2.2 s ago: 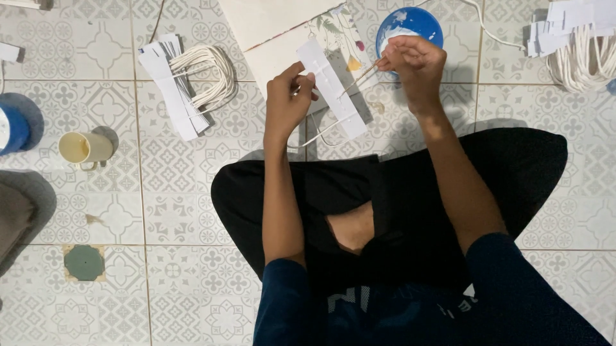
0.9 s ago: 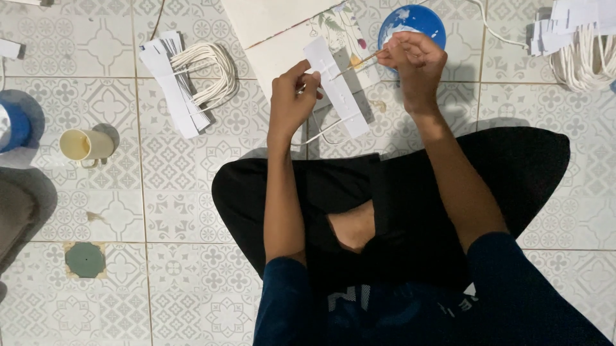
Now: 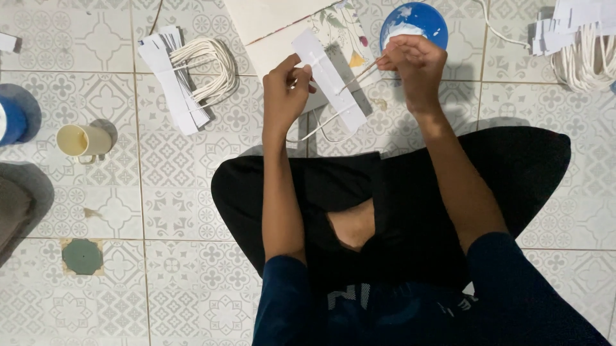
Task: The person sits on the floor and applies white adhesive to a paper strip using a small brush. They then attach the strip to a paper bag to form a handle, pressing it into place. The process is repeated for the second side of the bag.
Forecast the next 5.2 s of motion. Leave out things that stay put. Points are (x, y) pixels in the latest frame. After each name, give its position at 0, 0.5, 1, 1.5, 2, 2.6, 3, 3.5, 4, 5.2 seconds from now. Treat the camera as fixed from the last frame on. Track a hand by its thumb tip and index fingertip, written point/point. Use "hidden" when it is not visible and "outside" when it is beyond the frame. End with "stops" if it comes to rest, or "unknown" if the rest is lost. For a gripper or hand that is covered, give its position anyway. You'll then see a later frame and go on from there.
thin wooden glue stick: (364, 72) (363, 73) (362, 74) (365, 83) (364, 79) (363, 77) (365, 71) (370, 64) (378, 53) (436, 32)
white paper strip with cord handle: (329, 80) (323, 78) (323, 77) (320, 75) (320, 75) (321, 77) (330, 81) (340, 83) (349, 90) (338, 75)
left hand: (307, 71)/(307, 62) (302, 70)/(303, 62) (301, 70)/(303, 66) (299, 69)/(300, 64) (298, 70)/(299, 59) (300, 71)/(300, 67) (310, 72)/(310, 64) (319, 74)/(318, 62) (331, 81)/(335, 67) (311, 68)/(311, 63)
right hand: (388, 48)/(390, 41) (386, 51)/(387, 43) (387, 50)/(387, 43) (385, 56)/(387, 49) (384, 55)/(385, 46) (386, 52)/(387, 46) (390, 48)/(390, 40) (397, 43)/(398, 33) (407, 36)/(407, 31) (463, 19)/(466, 18)

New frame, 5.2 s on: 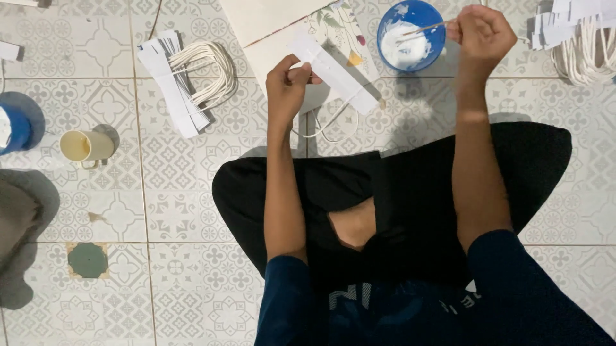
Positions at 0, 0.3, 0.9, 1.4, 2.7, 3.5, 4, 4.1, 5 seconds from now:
thin wooden glue stick: (429, 28) (445, 37) stops
white paper strip with cord handle: (334, 74) (328, 54) (392, 28) (423, 11) (431, 16) (419, 13) (423, 13) (415, 21) (323, 97)
left hand: (307, 68)/(307, 63) (296, 57)/(299, 60) (301, 83)/(291, 69) (291, 103)/(262, 91) (280, 136)/(281, 100) (310, 122)/(322, 113) (301, 100)/(306, 87) (302, 94)/(303, 82) (297, 81)/(292, 82)
right hand: (459, 13)/(462, 12) (446, 25)/(453, 12) (394, 49)/(385, 50) (421, 31)/(414, 25) (423, 32)/(416, 28) (407, 36)/(404, 35) (419, 39)/(413, 37) (415, 64)/(417, 61) (326, 125)/(347, 133)

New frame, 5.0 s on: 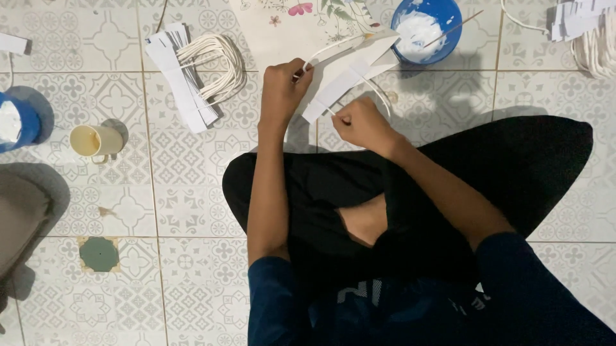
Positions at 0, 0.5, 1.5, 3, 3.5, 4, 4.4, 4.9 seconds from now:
white paper strip with cord handle: (336, 89) (347, 86) (353, 86) (356, 107) (352, 118) stops
floral paper bag: (306, 23) (312, 25) (318, 31) stops
left hand: (310, 73)/(304, 74) (321, 91)/(319, 83) (325, 94)/(320, 93) (361, 137)/(358, 131) (323, 105)/(319, 86) (296, 99)/(300, 92) (285, 100)/(297, 92) (289, 99)/(299, 90)
right hand: (338, 118)/(359, 127) (329, 108)/(345, 120) (373, 91)/(381, 103) (375, 98)/(381, 100) (359, 92)/(361, 73) (303, 128)/(301, 104) (310, 121)/(311, 94) (340, 94)/(352, 71)

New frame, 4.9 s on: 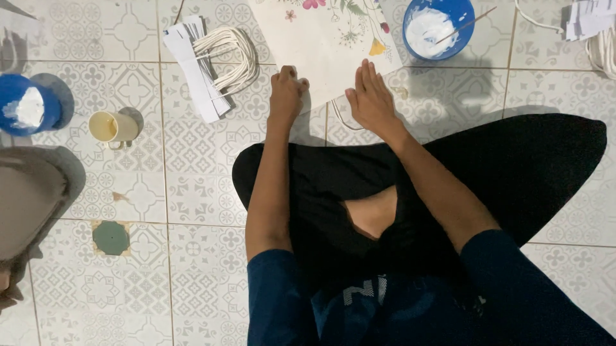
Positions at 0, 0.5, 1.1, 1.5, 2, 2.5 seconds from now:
white paper strip with cord handle: (358, 108) (358, 108) (358, 108) (353, 117) (342, 132) (160, 174)
floral paper bag: (323, 26) (323, 26) (323, 26) (325, 27) (350, 40) (287, 51)
left hand: (297, 95)/(308, 86) (304, 92)/(308, 86) (302, 96)/(303, 85) (315, 120)/(303, 85) (291, 107)/(296, 91) (233, 125)/(217, 119)
right hand: (347, 89)/(359, 67) (302, 116)/(309, 100) (377, 72)/(387, 52) (382, 58)/(393, 48) (421, 10)/(399, 29) (398, 70)/(408, 59)

